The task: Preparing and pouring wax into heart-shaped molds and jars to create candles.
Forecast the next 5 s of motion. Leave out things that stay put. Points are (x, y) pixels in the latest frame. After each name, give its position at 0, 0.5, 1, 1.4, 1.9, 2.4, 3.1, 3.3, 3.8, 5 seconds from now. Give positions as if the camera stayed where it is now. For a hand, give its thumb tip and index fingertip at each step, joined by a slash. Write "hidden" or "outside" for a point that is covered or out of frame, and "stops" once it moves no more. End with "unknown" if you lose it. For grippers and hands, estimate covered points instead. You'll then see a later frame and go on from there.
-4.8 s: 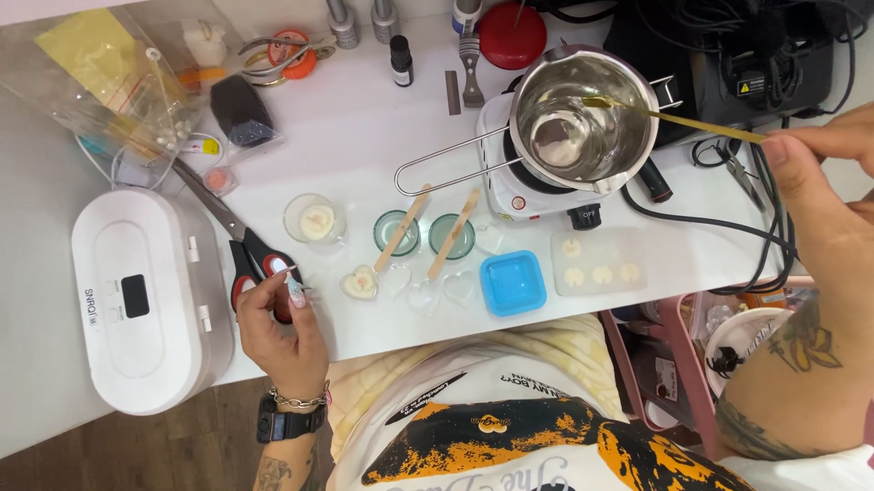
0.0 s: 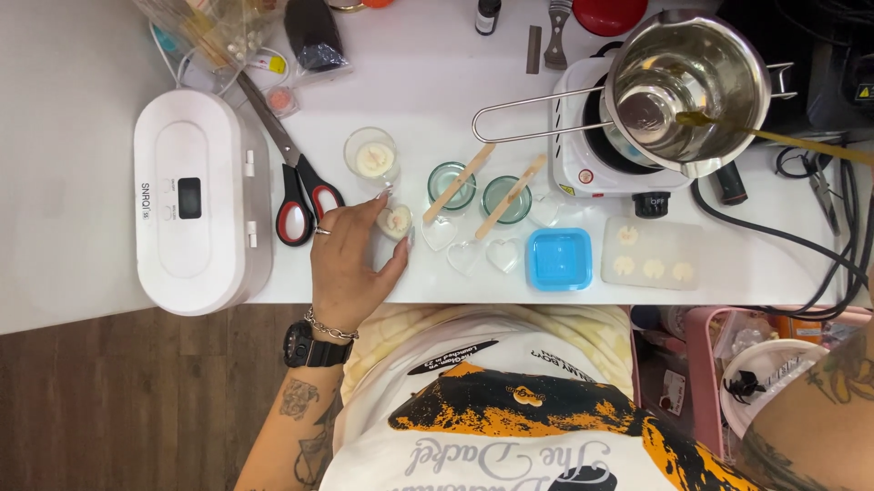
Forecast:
long gold spoon: hidden hidden hidden (724, 145) (502, 151) (320, 186) (327, 211) (329, 208) (336, 205) (404, 267)
steel melting pot with wire handle: (684, 94) (684, 94) (684, 94) (684, 94) (684, 94) (684, 94) (698, 95) (701, 95) (706, 100) (716, 141)
left hand: (404, 242)/(384, 196) (395, 248)/(375, 202) (384, 253)/(364, 224) (560, 343)/(572, 290) (519, 265)/(539, 250) (355, 258)/(389, 261) (354, 280)/(384, 283) (357, 279)/(386, 282) (365, 276)/(394, 278) (402, 335)/(420, 340)

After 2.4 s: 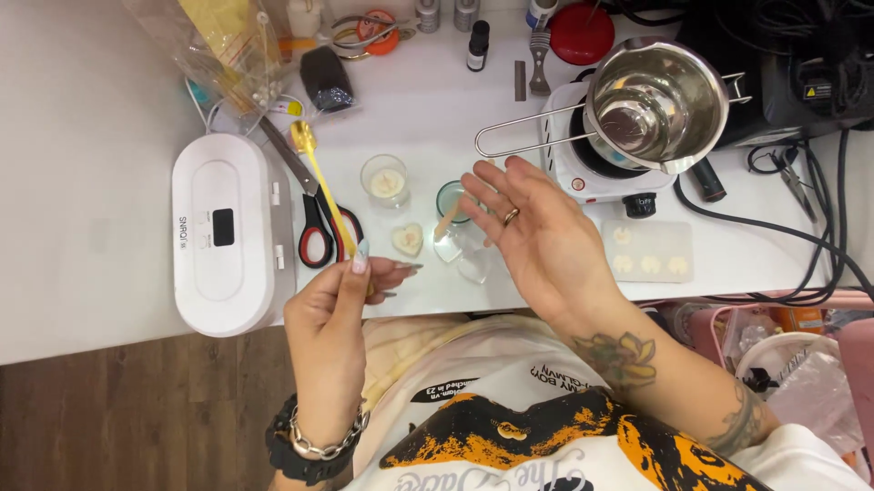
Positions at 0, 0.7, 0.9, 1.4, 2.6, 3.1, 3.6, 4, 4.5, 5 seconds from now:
long gold spoon: (328, 198) (334, 222) (335, 219) (342, 216) (406, 275) (423, 283) (420, 271) stops
steel melting pot with wire handle: (655, 105) (651, 102) (653, 102) (657, 105) (674, 141) (700, 196) (680, 238) (673, 241) (664, 240) (661, 237)
left hand: (362, 259)/(392, 264) (361, 283)/(388, 287) (363, 282)/(390, 286) (371, 278)/(398, 281) (408, 337)/(425, 343) (424, 345)/(440, 347) (427, 336)/(443, 339) stops
right hand: (521, 177)/(504, 162) (544, 113)/(527, 113) (540, 125)/(525, 115) (571, 153)/(552, 141) (712, 249)/(679, 252) (733, 331)/(698, 330) (692, 369)/(669, 365) (662, 366)/(648, 362) (646, 358)/(635, 355) (642, 356)/(635, 350)

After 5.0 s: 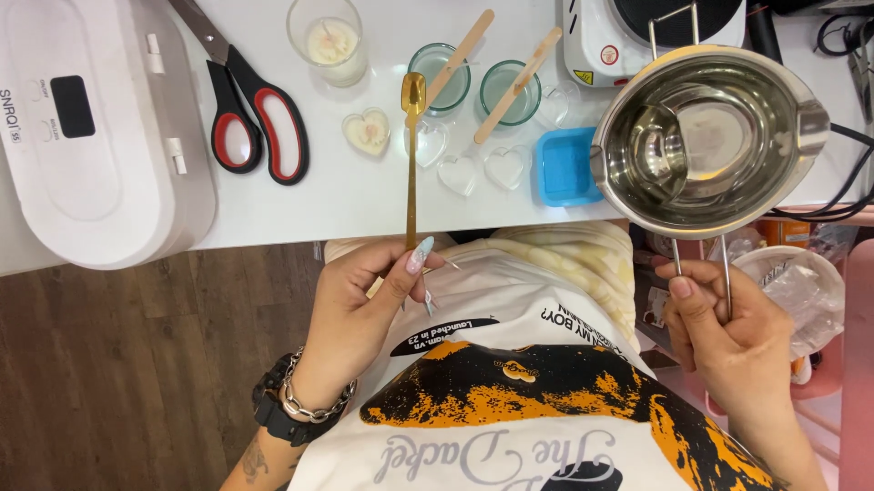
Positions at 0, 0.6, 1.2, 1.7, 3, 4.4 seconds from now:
long gold spoon: (411, 173) (411, 175) (411, 175) (410, 175) (443, 213) (463, 205)
steel melting pot with wire handle: (710, 140) (701, 140) (707, 136) (709, 135) (714, 123) (643, 128)
left hand: (420, 259)/(438, 262) (419, 260)/(438, 262) (420, 262)/(436, 262) (418, 262)/(437, 263) (416, 283)/(435, 288) (437, 270)/(451, 278)
right hand: (679, 282)/(666, 275) (673, 281)/(663, 271) (676, 282)/(669, 269) (679, 280)/(671, 268) (692, 285)/(669, 280) (612, 278)/(607, 271)

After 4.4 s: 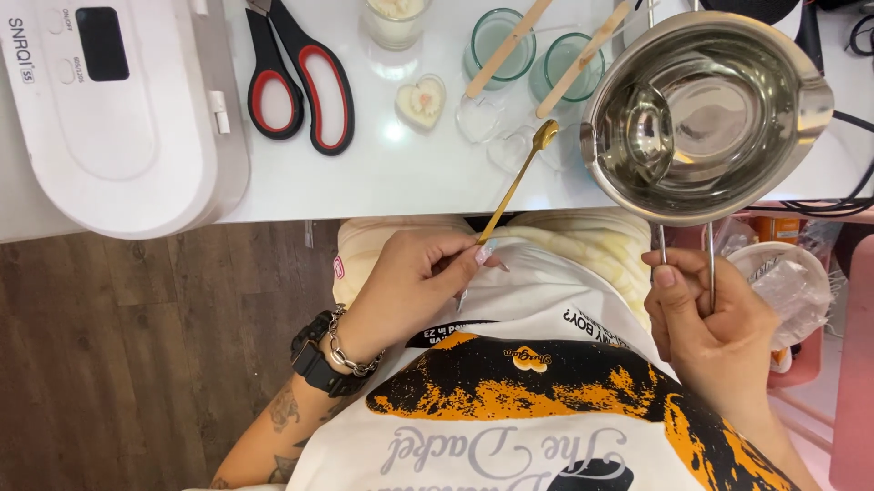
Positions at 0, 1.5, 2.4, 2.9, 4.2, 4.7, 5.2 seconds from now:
long gold spoon: (512, 190) (509, 193) (509, 191) (509, 192) (482, 181) stops
steel melting pot with wire handle: (703, 119) (699, 117) (706, 114) (745, 110) (789, 91) (791, 98) (796, 97)
left hand: (483, 257)/(494, 265) (484, 255)/(493, 266) (482, 258)/(492, 267) (480, 260)/(492, 267) (443, 250)/(449, 247) (441, 248)/(446, 246) (442, 258)/(442, 270)
right hand: (660, 270)/(651, 263) (653, 270)/(645, 261) (660, 269)/(651, 259) (713, 277)/(692, 268) (781, 269)/(745, 259) (774, 274)/(735, 267) (786, 279)/(756, 277)

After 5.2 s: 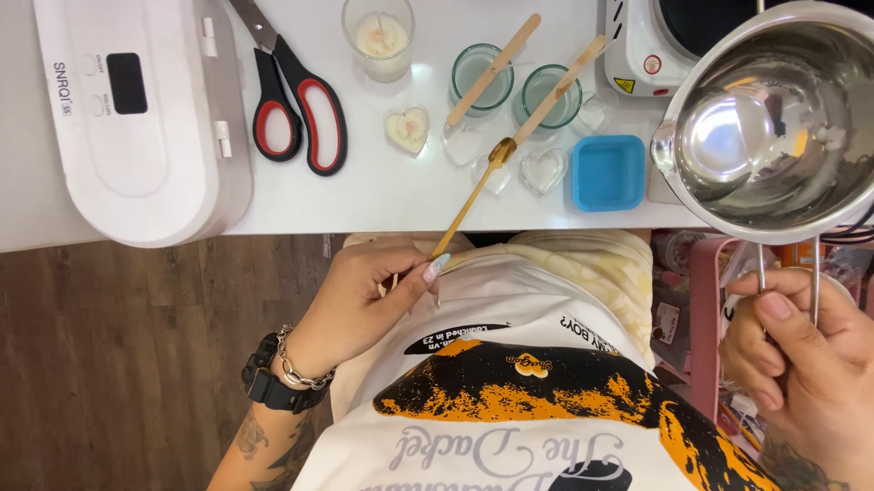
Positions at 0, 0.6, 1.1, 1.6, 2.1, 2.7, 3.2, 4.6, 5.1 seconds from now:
long gold spoon: (468, 203) (451, 163) (484, 156) (532, 169) (493, 130) (514, 10) (500, 68) (726, 49) outside
steel melting pot with wire handle: (778, 123) (750, 136) (729, 141) (839, 130) (862, 143) (856, 141) outside outside outside
left hand: (431, 272)/(432, 284) (433, 248)/(448, 245) (456, 233)/(465, 237) (467, 238)/(465, 237) (437, 206)/(450, 206) (485, 122)/(501, 114) (464, 150)/(469, 179) (643, 150)/(644, 180) outside
right hand: (773, 302)/(744, 299) (741, 311)/(707, 298) (717, 316)/(687, 303) (817, 316)/(780, 305) (794, 320)/(755, 307) (810, 311)/(770, 303) outside/(835, 240) outside/(806, 104) outside

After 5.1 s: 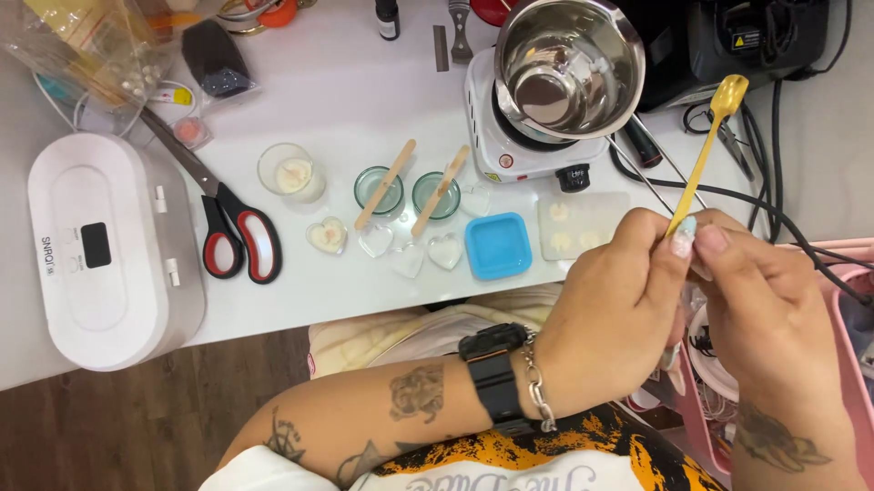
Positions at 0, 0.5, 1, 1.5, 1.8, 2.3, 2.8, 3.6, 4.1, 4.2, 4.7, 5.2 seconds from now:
long gold spoon: (698, 170) (731, 107) (645, 42) (614, 33) (622, 42) (628, 45) (630, 86) (627, 55) (619, 66) (624, 49) (631, 67) (629, 81)
steel melting pot with wire handle: (569, 68) (569, 68) (557, 68) (559, 61) (557, 67) stops
left hand: (683, 239)/(674, 254) (653, 220)/(636, 238) (679, 162)/(703, 174) (633, 182)/(656, 199) (611, 189)/(634, 214) (571, 194)/(587, 224) stops
right hand: (710, 243)/(676, 237) (738, 133)/(708, 154) (694, 33)/(693, 47) (671, 26)/(650, 19) (686, 32)/(673, 31) (690, 45)/(676, 37) (705, 76)/(685, 70) (704, 62)/(687, 58) (682, 70)/(672, 71) (689, 55)/(675, 57) (699, 62)/(683, 58) (687, 73)/(674, 67)

